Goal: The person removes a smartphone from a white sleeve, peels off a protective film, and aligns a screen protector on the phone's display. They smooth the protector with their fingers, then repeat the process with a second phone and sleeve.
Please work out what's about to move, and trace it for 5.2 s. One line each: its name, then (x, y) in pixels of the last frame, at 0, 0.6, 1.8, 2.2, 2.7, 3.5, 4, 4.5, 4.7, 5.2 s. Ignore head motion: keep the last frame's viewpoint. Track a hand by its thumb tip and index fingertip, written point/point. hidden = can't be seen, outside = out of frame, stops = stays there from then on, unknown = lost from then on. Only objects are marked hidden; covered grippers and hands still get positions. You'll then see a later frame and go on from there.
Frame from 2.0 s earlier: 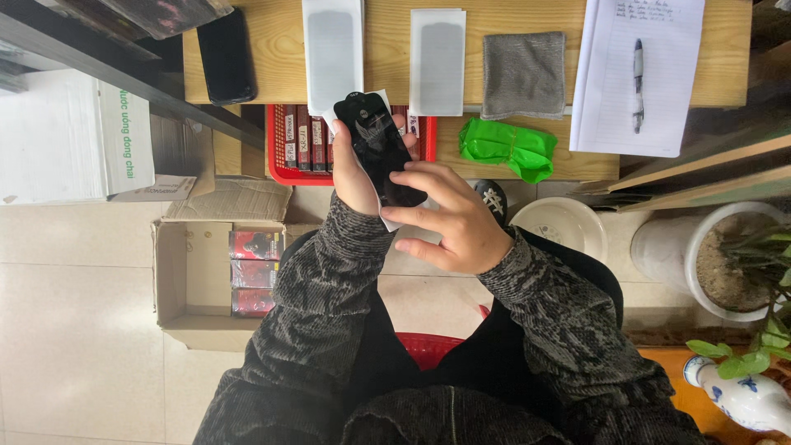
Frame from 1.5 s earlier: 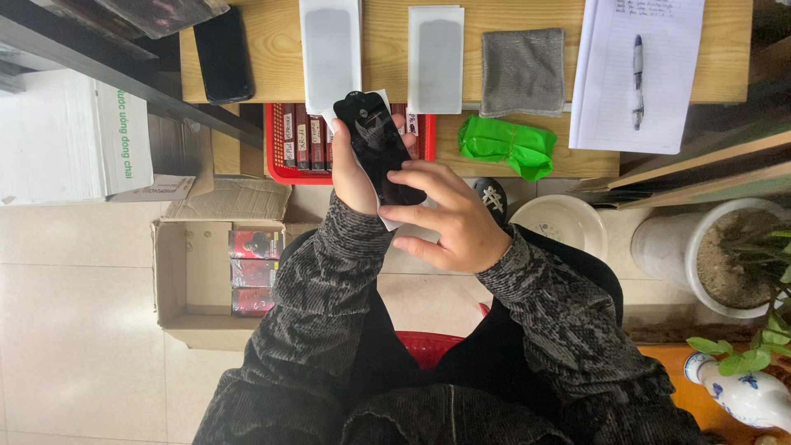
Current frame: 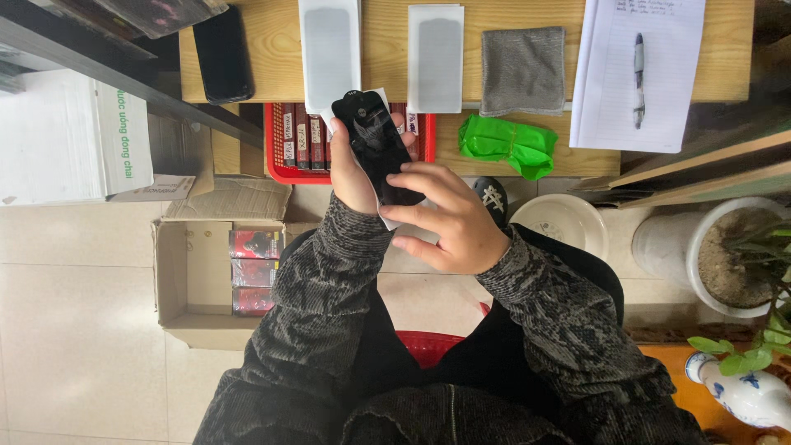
black glass screen protector: (378, 150) (379, 150) (379, 149) (381, 153) (377, 153) (385, 154) (413, 173) (436, 190) (442, 174) (437, 152)
white paper sleeve: (377, 161) (377, 161) (378, 162) (380, 163) (376, 163) (386, 166) (408, 179) (424, 190) (429, 171) (424, 165)
left hand: (332, 127)/(396, 119) (335, 128)/(396, 120) (333, 124)/(397, 115) (338, 122)/(399, 117) (331, 123)/(401, 112) (341, 123)/(407, 116) (371, 123)/(435, 119) (420, 156)/(471, 182) (447, 164)/(455, 133) (446, 158)/(443, 120)
right hand: (395, 242)/(381, 219) (398, 244)/(385, 222) (393, 252)/(378, 212) (388, 260)/(368, 207) (387, 256)/(367, 211) (406, 211)/(403, 155) (419, 238)/(393, 183) (483, 178)/(484, 107) (457, 175)/(474, 109) (422, 203)/(467, 110)

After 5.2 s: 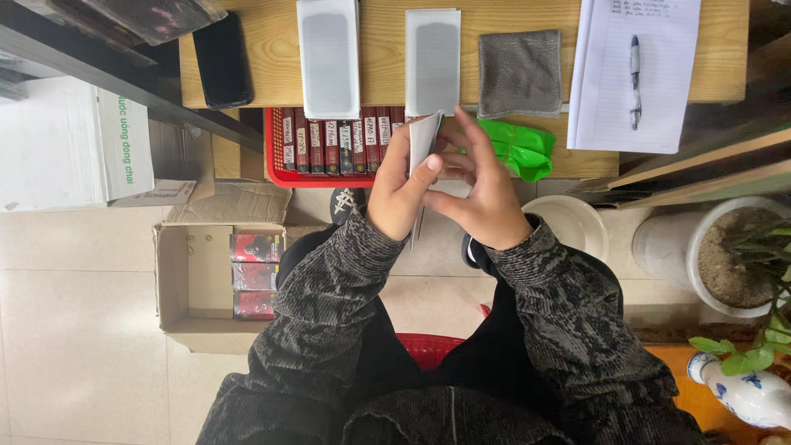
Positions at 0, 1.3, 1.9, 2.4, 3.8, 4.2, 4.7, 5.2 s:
black glass screen protector: (434, 155) (556, 132) (545, 128) (542, 130) (535, 132) (522, 137) (499, 143) (481, 148)
white paper sleeve: (421, 167) (439, 158) (436, 158) (437, 161) (443, 168) (446, 169) (447, 173) (444, 178)
left hand: (443, 160)/(440, 122) (445, 168)/(442, 169) (445, 170)/(441, 167) (447, 170)/(448, 168) (448, 173)/(456, 167) (453, 175)/(457, 167) (455, 177)/(462, 165) (460, 178)/(464, 168)
right hand: (420, 204)/(463, 112) (588, 140)/(626, 92) (574, 128)/(613, 95) (559, 129)/(607, 98) (557, 131)/(596, 101) (528, 144)/(593, 103) (493, 151)/(566, 105) (466, 161)/(533, 109)

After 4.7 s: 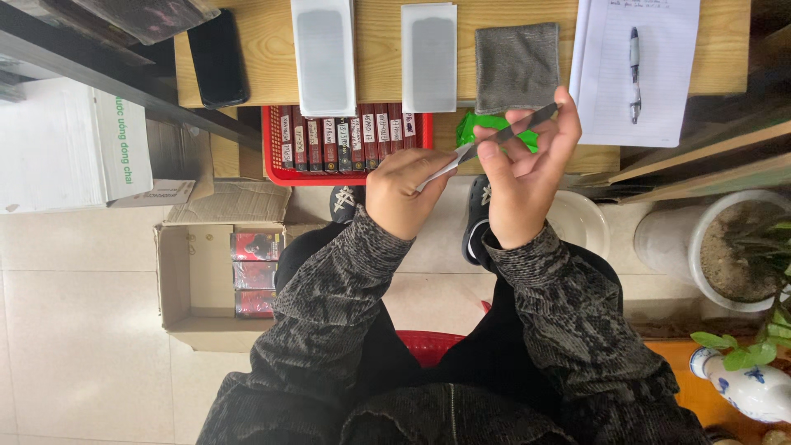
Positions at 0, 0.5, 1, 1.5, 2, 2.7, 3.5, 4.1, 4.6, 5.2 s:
black glass screen protector: (494, 138) (477, 144) (481, 145) (457, 151) hidden hidden hidden hidden hidden hidden
white paper sleeve: (442, 169) (440, 175) (454, 180) (434, 200) (429, 216) (424, 214) (440, 206) (408, 174) (437, 200) (445, 202)
left hand: (451, 173)/(457, 162) (456, 174)/(459, 164) (473, 210)/(466, 142) (462, 202)/(472, 160) (452, 192)/(462, 182) (453, 189)/(457, 186) (442, 156)/(444, 177) (384, 128)/(392, 141) (433, 157)/(436, 164) (443, 163)/(446, 169)
right hand: (488, 147)/(561, 100) (461, 158)/(529, 104) (473, 161)/(530, 92) (460, 159)/(468, 116) (447, 163)/(449, 147) (441, 168)/(449, 169) (450, 158)/(455, 151) (400, 218)/(399, 218) (425, 176)/(432, 199) (457, 158)/(470, 189)

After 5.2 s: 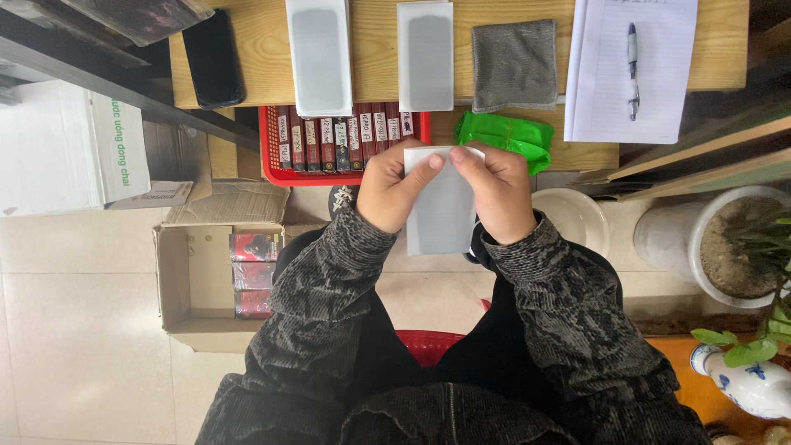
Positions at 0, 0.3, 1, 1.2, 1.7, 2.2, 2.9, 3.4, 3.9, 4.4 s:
white paper sleeve: (442, 201) (437, 209) (430, 200) (434, 194) (436, 191) (450, 183) (453, 184) (434, 171) (429, 167) (429, 168)
left hand: (440, 162)/(443, 168) (441, 160)/(436, 173) (379, 137)/(395, 170) (388, 138)/(403, 167) (402, 140)/(417, 155) (428, 154)/(432, 178) (433, 157)/(431, 184) (403, 144)/(413, 173) (394, 142)/(406, 168) (397, 142)/(407, 167)
right hand: (454, 157)/(468, 188) (448, 161)/(466, 192) (432, 167)/(450, 198) (438, 161)/(456, 194) (438, 157)/(465, 197) (456, 141)/(468, 185) (465, 138)/(458, 166) (431, 161)/(442, 197) (423, 165)/(436, 198) (422, 170)/(435, 199)

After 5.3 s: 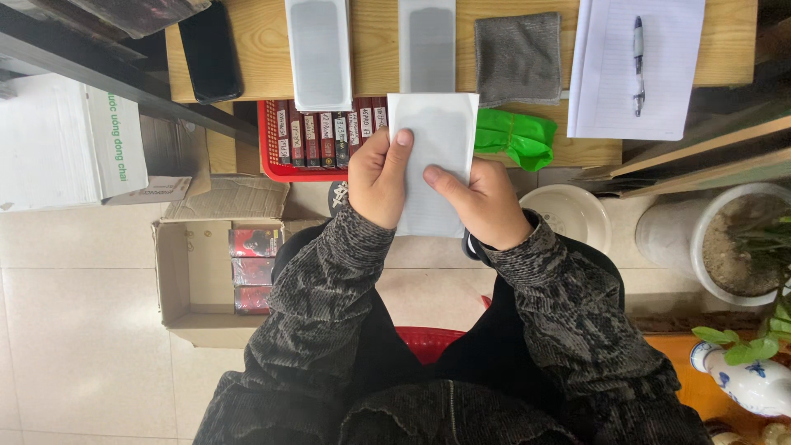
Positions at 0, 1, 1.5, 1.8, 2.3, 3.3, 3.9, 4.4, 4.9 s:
white paper sleeve: (431, 164) (434, 164) (435, 165) (435, 166) (435, 166) (433, 164) (399, 154) (420, 131) (310, 76)
left hand: (399, 138)/(410, 161) (401, 139)/(412, 162) (402, 138)/(413, 162) (402, 139)/(412, 163) (403, 139)/(414, 162) (401, 139)/(411, 161) (335, 124)/(361, 141) (409, 131)/(407, 141) (319, 82)/(284, 69)
right hand: (419, 168)/(432, 195) (418, 171)/(434, 195) (416, 170)/(427, 189) (414, 172)/(425, 189) (415, 173)/(423, 187) (416, 176)/(424, 191) (425, 189)/(438, 215) (432, 170)/(450, 201) (409, 204)/(417, 203)

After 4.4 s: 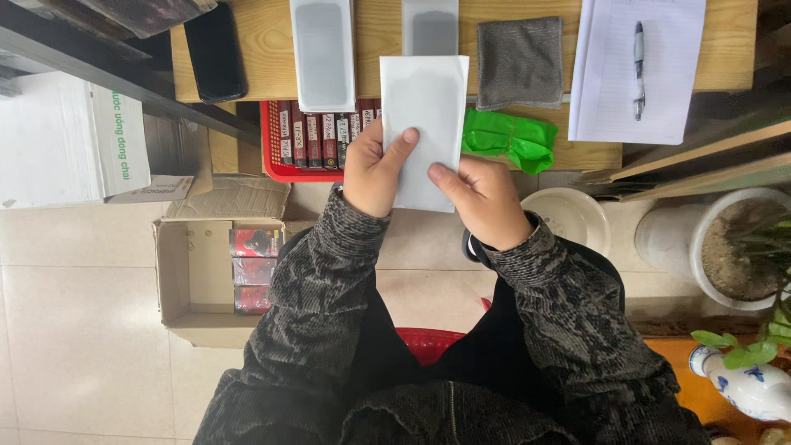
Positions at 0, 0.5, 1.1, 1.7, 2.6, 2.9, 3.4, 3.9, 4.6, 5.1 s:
white paper sleeve: (423, 132) (314, 77) (327, 51) stops
white paper sleeve: (430, 37) (430, 37) (430, 37) (430, 37) (430, 37) (435, 53) (436, 74) (469, 99) (407, 193) (437, 195)
left hand: (412, 132)/(410, 142) (323, 83)/(289, 70) (327, 82)/(320, 72) (353, 94)/(311, 55) (425, 102)/(408, 118) (423, 107)/(423, 118) (418, 122)/(417, 128) (430, 152)/(428, 147) (379, 146)/(470, 160) (410, 147)/(461, 164)
right hand: (434, 171)/(452, 202) (411, 205)/(419, 204) (408, 229)/(409, 207) (408, 234)/(405, 208) (409, 235)/(412, 214) (411, 236)/(408, 213) (419, 212)/(421, 192) (456, 141)/(447, 155) (426, 219)/(417, 227) (417, 217)/(423, 235)

